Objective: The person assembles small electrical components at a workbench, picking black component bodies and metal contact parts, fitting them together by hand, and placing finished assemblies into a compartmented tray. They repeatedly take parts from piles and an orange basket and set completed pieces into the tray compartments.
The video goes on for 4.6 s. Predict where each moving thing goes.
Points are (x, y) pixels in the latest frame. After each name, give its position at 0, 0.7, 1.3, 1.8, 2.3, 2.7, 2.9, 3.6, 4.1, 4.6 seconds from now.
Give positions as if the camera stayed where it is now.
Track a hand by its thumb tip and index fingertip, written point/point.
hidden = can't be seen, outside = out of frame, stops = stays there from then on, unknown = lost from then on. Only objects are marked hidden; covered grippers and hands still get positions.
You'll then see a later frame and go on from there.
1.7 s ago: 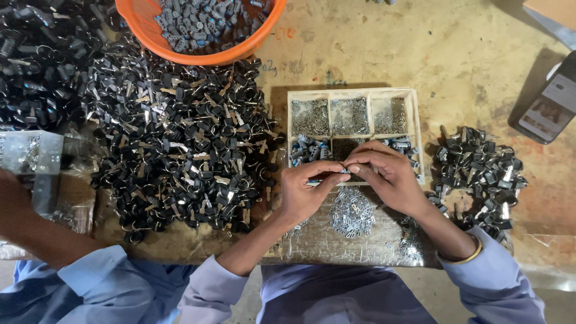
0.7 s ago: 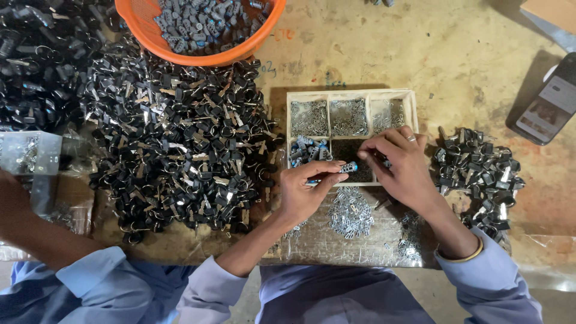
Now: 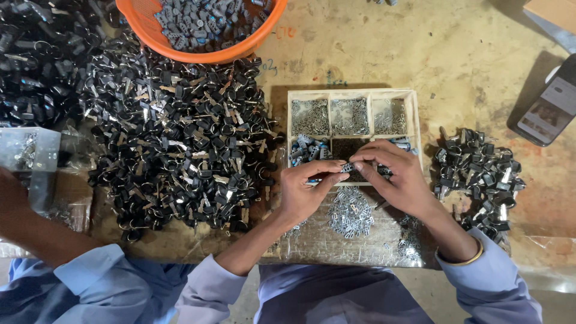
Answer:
grey lock cylinder with blue tip: (347, 167) (346, 167) (312, 216) (285, 244) (290, 255) (297, 257) (300, 257) (307, 258) (311, 258) (326, 258)
left hand: (342, 174)/(339, 166) (340, 175)/(337, 166) (307, 226)/(299, 218) (284, 256)/(273, 240) (290, 264)/(285, 251) (296, 265)/(290, 253) (299, 265)/(293, 252) (307, 265)/(301, 255) (311, 265)/(305, 253) (327, 266)/(321, 256)
right hand: (358, 167)/(355, 157) (394, 185)/(393, 173) (392, 213)/(399, 201) (313, 229)/(316, 206) (311, 254)/(306, 232) (320, 264)/(319, 235) (323, 267)/(326, 240) (350, 268)/(339, 260) (385, 175)/(386, 172) (390, 232)/(388, 224)

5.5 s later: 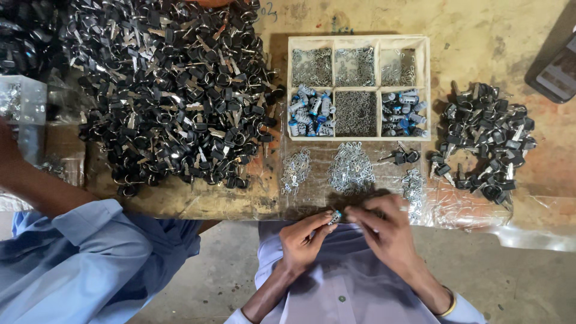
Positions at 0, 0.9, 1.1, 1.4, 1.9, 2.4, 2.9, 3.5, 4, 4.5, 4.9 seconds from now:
grey lock cylinder with blue tip: (334, 218) (333, 218) (335, 218) (338, 220) (331, 218) (334, 217) (338, 218) (330, 217) (333, 218) (346, 230) (327, 218)
left hand: (331, 225)/(326, 216) (332, 226)/(328, 217) (334, 227)/(329, 215) (335, 230)/(331, 221) (329, 228)/(324, 218) (333, 227)/(328, 216) (330, 229)/(329, 218) (329, 227)/(324, 216) (332, 227)/(326, 216) (338, 238)/(336, 229) (324, 226)/(319, 216)
right hand: (352, 219)/(349, 207) (356, 226)/(353, 219) (349, 225)/(353, 212) (346, 225)/(354, 215) (348, 230)/(351, 201) (358, 222)/(360, 214) (345, 227)/(349, 216) (356, 235)/(355, 228) (345, 226)/(342, 216) (369, 231)/(375, 217) (367, 241)/(365, 233)

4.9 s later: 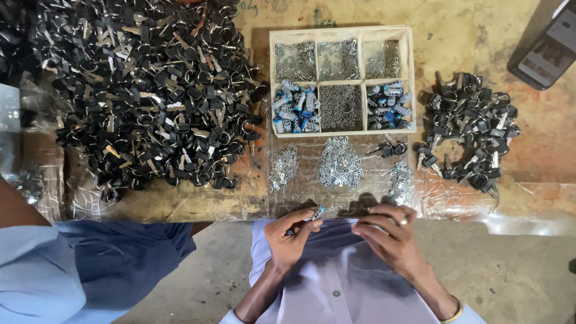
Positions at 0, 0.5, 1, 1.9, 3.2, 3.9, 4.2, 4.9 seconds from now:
grey lock cylinder with blue tip: (318, 213) (321, 210) (304, 208) (314, 209) (322, 209) (329, 209) (356, 259) hidden
black-headed keys on a ring: (390, 148) hidden hidden hidden (407, 199) (354, 209) (365, 242) hidden
left hand: (316, 222)/(310, 212) (319, 218)/(314, 208) (302, 218)/(296, 211) (311, 219)/(306, 210) (320, 210)/(321, 202) (322, 211)/(322, 203) (334, 231)/(326, 212) (329, 211)/(328, 199)
right hand: (358, 235)/(356, 227) (329, 218)/(331, 209) (320, 216)/(314, 199) (321, 218)/(330, 211) (390, 200)/(397, 192) (339, 209)/(338, 199) (370, 253)/(371, 249) (454, 155)/(467, 150)

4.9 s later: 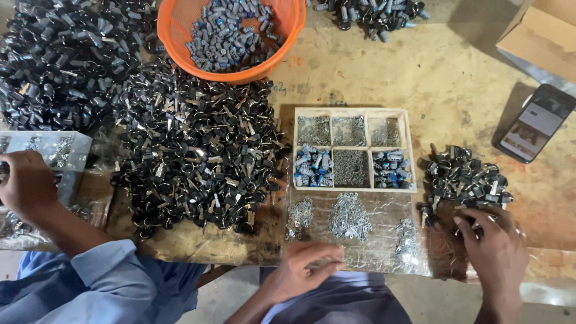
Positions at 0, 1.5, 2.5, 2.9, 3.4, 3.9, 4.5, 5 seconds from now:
grey lock cylinder with blue tip: hidden hidden hidden hidden (339, 164) (342, 169) (341, 175) (346, 174)
black-headed keys on a ring: (468, 229) (464, 245) (393, 210) (397, 209) (391, 217) stops
orange plastic basket: (231, 32) outside outside outside outside outside outside hidden
left hand: (340, 265)/(340, 253) (233, 3)/outside (388, 163)/(387, 150) (390, 160)/(390, 154) (342, 169)/(343, 157) (340, 177)/(338, 165) (341, 183)/(336, 169) (341, 182)/(339, 171)
right hand: (457, 219)/(469, 215) (454, 243)/(461, 240) (393, 218)/(394, 197) (397, 214)/(401, 200) (351, 172)/(350, 160) (358, 173)/(358, 165) (352, 175)/(348, 168) (361, 171)/(358, 163)

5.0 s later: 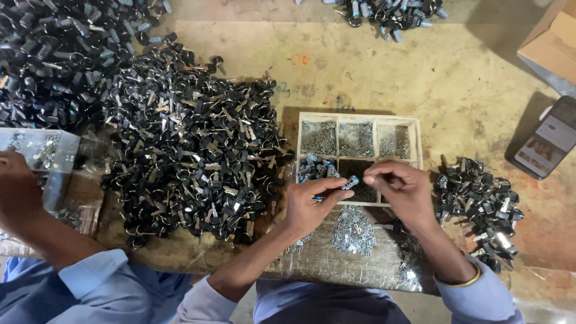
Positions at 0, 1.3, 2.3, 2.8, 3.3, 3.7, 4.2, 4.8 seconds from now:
right hand: (366, 180)/(364, 172) (361, 187)/(358, 180) (367, 179)/(364, 171) (368, 181)/(369, 171) (358, 190)/(352, 186) (355, 197)/(350, 187) (360, 194)/(355, 187) (361, 194)/(354, 187)

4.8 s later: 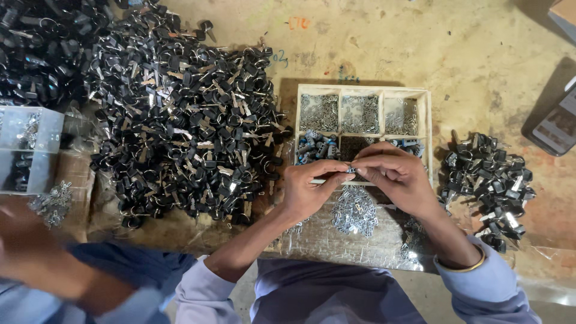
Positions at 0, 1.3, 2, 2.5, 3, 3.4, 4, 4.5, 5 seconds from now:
grey lock cylinder with blue tip: (351, 169) (355, 165) (330, 205) (324, 274) (334, 261) (339, 256) (337, 257) (331, 257) (332, 255)
left hand: (346, 175)/(346, 165) (344, 172)/(346, 164) (322, 211)/(318, 207) (321, 280)/(315, 273) (329, 267)/(327, 256) (335, 264)/(331, 254) (333, 266)/(328, 256) (328, 267)/(323, 257) (330, 263)/(326, 252)
right hand: (364, 171)/(357, 164) (382, 160)/(367, 141) (397, 225)/(399, 210) (359, 265)/(369, 241) (359, 285)/(357, 278) (355, 265)/(353, 251) (390, 253)/(398, 237) (380, 271)/(394, 242) (356, 275)/(354, 263)

